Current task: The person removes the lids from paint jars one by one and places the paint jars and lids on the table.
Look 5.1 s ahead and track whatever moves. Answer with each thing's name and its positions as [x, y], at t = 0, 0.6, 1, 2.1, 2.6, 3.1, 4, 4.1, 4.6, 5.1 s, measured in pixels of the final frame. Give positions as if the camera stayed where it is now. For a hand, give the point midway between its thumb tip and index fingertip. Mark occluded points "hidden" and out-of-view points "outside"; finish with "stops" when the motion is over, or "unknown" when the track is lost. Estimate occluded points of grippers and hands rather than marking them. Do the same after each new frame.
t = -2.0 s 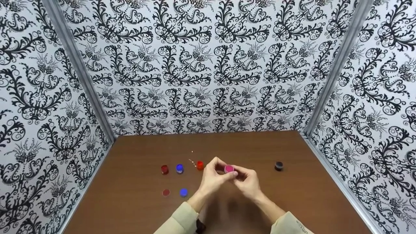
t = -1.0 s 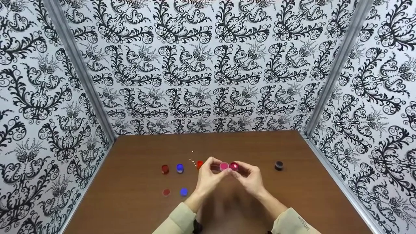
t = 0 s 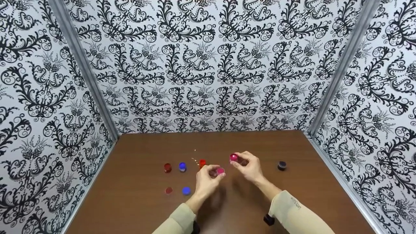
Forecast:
pink paint jar: [234, 158] [226, 158] [225, 159] [223, 161] stops
pink jar lid: [220, 171] [219, 177] [218, 179] [220, 181] [220, 182] [219, 181] hidden hidden hidden [218, 181]
left hand: [224, 173] [222, 179] [221, 182] [219, 184] [219, 185] [221, 181] [227, 184] [229, 184] [236, 186] [244, 189]
right hand: [233, 160] [225, 161] [225, 162] [223, 165] [223, 165] [234, 166] [258, 168] [262, 168] [278, 167] [283, 167]

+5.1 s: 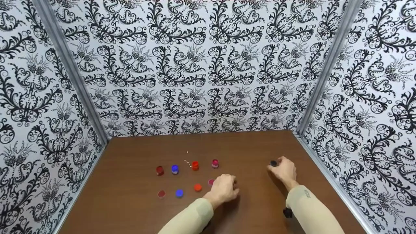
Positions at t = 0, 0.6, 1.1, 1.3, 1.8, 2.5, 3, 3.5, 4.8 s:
black paint jar: [274, 164] [273, 165] [273, 165] [273, 164] [269, 165] [260, 165] [251, 167] [244, 169] [237, 168]
black jar lid: [274, 162] [273, 163] [273, 163] [273, 162] [268, 162] [260, 162] [250, 164] [243, 167] [237, 165]
left hand: [237, 189] [245, 189] [247, 189] [247, 187] [248, 181] [248, 173] [247, 168] [245, 167] [241, 170]
right hand: [274, 166] [275, 167] [273, 167] [274, 166] [268, 167] [259, 168] [249, 170] [243, 173] [237, 173]

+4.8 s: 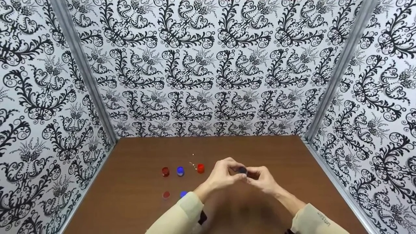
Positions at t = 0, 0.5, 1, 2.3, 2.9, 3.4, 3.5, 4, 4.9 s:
left hand: [246, 174] [246, 173] [244, 169] [241, 173] [241, 170] [240, 175] stops

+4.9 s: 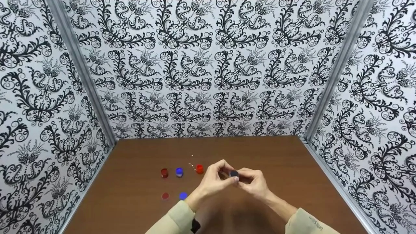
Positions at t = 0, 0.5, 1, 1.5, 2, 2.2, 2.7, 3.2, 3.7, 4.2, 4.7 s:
left hand: [237, 177] [236, 176] [238, 176] [238, 175] [238, 171] [238, 169] [237, 172] [238, 168] [240, 173] stops

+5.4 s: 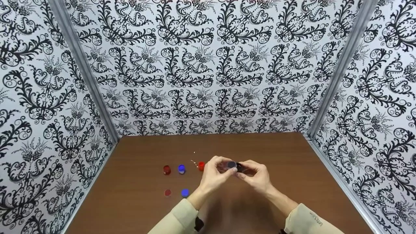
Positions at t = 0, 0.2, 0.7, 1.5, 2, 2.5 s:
black paint jar: [239, 167] [239, 166] [242, 164] [239, 160] stops
black jar lid: [231, 164] [230, 166] [229, 170] [233, 177] [234, 180] [234, 182]
left hand: [236, 167] [235, 168] [234, 174] [237, 181] [238, 184] [235, 188]
right hand: [238, 171] [239, 171] [242, 168] [239, 163] stops

